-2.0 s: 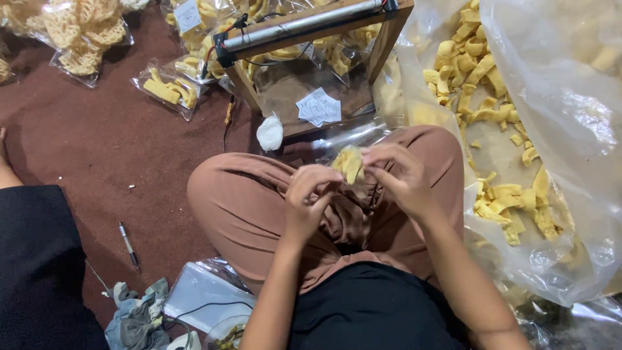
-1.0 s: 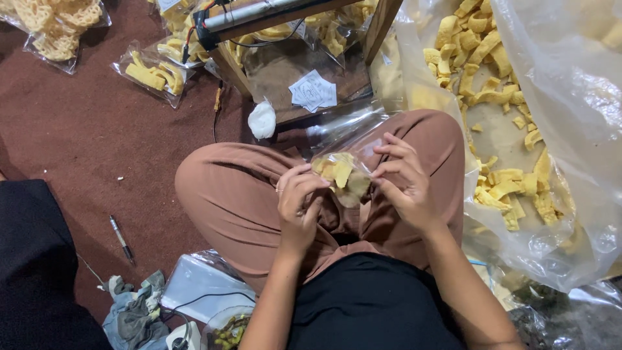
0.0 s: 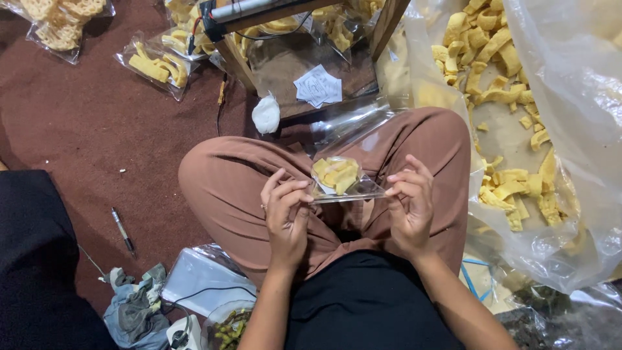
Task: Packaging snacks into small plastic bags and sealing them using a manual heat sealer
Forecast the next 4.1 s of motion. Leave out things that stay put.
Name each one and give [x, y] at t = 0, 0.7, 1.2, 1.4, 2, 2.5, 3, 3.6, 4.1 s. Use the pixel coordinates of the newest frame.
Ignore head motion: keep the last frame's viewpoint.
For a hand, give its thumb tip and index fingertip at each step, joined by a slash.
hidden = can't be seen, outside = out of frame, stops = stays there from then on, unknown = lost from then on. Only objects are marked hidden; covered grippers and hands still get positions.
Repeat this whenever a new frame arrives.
small clear bag of yellow snacks: [340, 179] [336, 164] [333, 74] [327, 60] [324, 49] stops
left hand: [308, 203]/[311, 199] [302, 180]/[305, 174] [293, 54]/[276, 43] [289, 27]/[271, 35] [286, 9]/[271, 30] [286, 7]/[268, 33] [286, 7]/[267, 36] [283, 7]/[266, 38] [283, 9]/[266, 41]
right hand: [388, 199]/[388, 192] [370, 152]/[366, 152] [369, 30]/[372, 32] [364, 3]/[365, 6] outside stops

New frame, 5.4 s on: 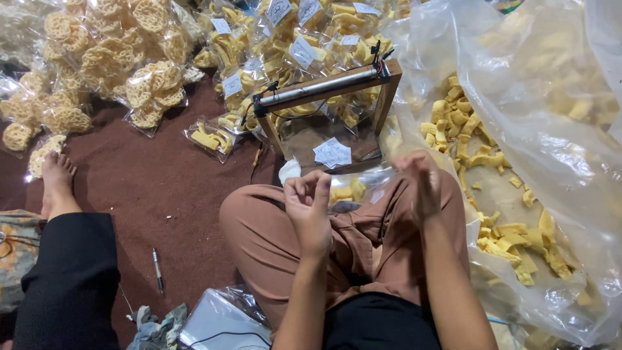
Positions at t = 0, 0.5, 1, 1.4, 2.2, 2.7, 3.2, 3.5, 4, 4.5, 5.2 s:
small clear bag of yellow snacks: [352, 190] [367, 194] [360, 197] [347, 193] hidden hidden hidden hidden hidden hidden hidden
small clear plastic bag: hidden hidden hidden hidden hidden [359, 180] [383, 188] [387, 177] [382, 172] [385, 170] [357, 171]
left hand: [327, 175]/[304, 192] [361, 187]/[359, 179] [350, 182]/[352, 188] [316, 181]/[334, 180] [342, 198]/[329, 195] [346, 184]/[342, 184] [368, 215]/[369, 209] [375, 198]/[372, 182] [377, 186]/[371, 175] [375, 170]/[368, 177] [340, 192]/[334, 186]
right hand: [425, 161]/[405, 168] [362, 198]/[379, 177] [361, 191]/[366, 164] [341, 220]/[353, 177] [371, 226]/[369, 204] [378, 214]/[372, 199] [366, 222]/[368, 200] [405, 174]/[412, 166] [380, 202]/[378, 157] [444, 159]/[463, 153] [451, 133]/[474, 129]

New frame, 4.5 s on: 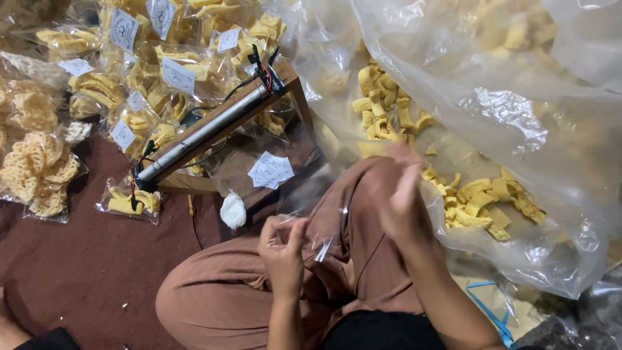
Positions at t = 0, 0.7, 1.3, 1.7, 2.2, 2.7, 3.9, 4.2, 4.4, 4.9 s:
small clear plastic bag: [316, 214] [291, 212] [303, 223] [302, 228] [295, 227] [321, 239] [309, 225] [304, 212] [299, 208] [305, 218]
curved yellow snack strip: hidden hidden [410, 164] [331, 201] [323, 222] [317, 239] [306, 228] [299, 220] [294, 215] [303, 225]
left hand: [305, 219]/[299, 231] [280, 247]/[271, 243] [293, 230]/[293, 221] [298, 220]/[295, 203] [295, 228]/[281, 202] [322, 269]/[317, 225] [302, 245]/[291, 210] [304, 234]/[296, 209] [306, 235]/[291, 208] [300, 252]/[300, 221]
right hand: [376, 180]/[396, 166] [386, 108]/[409, 93] [395, 180]/[424, 154] [321, 217]/[361, 183] [302, 248]/[297, 219] [399, 142]/[414, 139] [323, 222]/[326, 217] [374, 124]/[370, 114] [393, 145]/[393, 133] [333, 142]/[334, 138]

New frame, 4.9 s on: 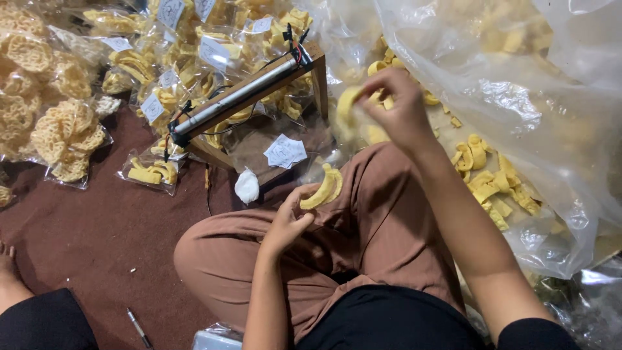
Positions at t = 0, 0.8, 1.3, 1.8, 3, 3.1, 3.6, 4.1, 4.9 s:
small clear plastic bag: [322, 183] [316, 170] [316, 184] [307, 177] [309, 181] [311, 183] [294, 194] [311, 183] [311, 180]
curled yellow snack piece: [348, 104] [319, 167] hidden hidden hidden hidden hidden hidden hidden
left hand: [315, 214]/[317, 185] [298, 195]/[292, 182] [321, 208]/[308, 187] [322, 203]/[306, 182] [321, 204]/[303, 181] [317, 204]/[301, 182] [283, 181]/[301, 171] [324, 204]/[305, 178] [323, 201]/[307, 179]
right hand: [358, 103]/[360, 97] [340, 174]/[331, 162] [362, 95]/[359, 84] [426, 136]/[421, 129] [318, 167]/[307, 162] [323, 187]/[301, 177] [301, 202]/[290, 197] [427, 165]/[419, 153] [439, 158]/[459, 137]

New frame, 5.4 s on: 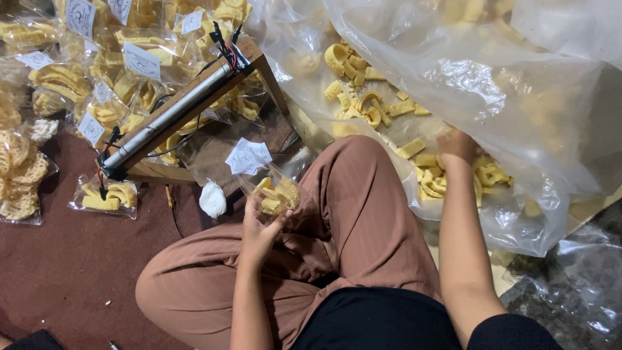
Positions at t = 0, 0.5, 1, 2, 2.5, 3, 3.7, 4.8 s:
small clear plastic bag: [275, 192] [269, 190] [263, 194] [175, 206] [249, 223] [261, 227] [242, 237] [264, 250]
white printed paper label: hidden hidden hidden [233, 162] [196, 204] [271, 198] [252, 241] [271, 259]
left hand: [291, 213]/[270, 192] [288, 211]/[258, 185] [277, 217]/[248, 191] [207, 233]/[172, 212] [252, 261]/[238, 210] [266, 260]/[252, 210] [269, 254]/[229, 200] [273, 270]/[266, 269]
right hand: [439, 136]/[448, 127] [408, 132]/[406, 127] [249, 195]/[250, 179] [239, 168]/[228, 166] [184, 169]/[198, 177] [277, 177]/[267, 176] [254, 235]/[238, 233] [291, 260]/[291, 253]

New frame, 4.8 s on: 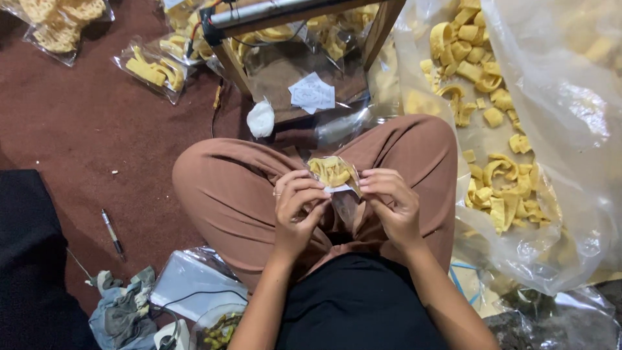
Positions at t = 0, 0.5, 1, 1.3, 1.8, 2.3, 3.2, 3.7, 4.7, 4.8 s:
small clear plastic bag: [334, 176] [339, 177] [336, 169] [331, 145] [321, 70] [320, 62] [319, 63] [343, 105] [323, 162] [327, 159]
white printed paper label: [337, 187] [338, 187] [337, 182] [332, 156] [330, 76] [329, 65] [328, 65] [327, 93] [325, 182] [336, 173]
left hand: [332, 198]/[328, 194] [307, 203]/[309, 199] [306, 191]/[313, 182] [297, 139]/[303, 135] [278, 25]/[260, 42] [280, 9]/[249, 58] [280, 10]/[261, 38] [364, 97]/[343, 89] [284, 136]/[256, 164] [285, 138]/[260, 152]
right hand: [360, 195]/[361, 189] [383, 192]/[382, 194] [369, 178]/[368, 173] [369, 133]/[379, 137] [352, 10]/[358, 14] outside/[355, 5] [353, 1]/[356, 6] [387, 85]/[368, 82] [339, 191]/[370, 100] [336, 174]/[350, 126]

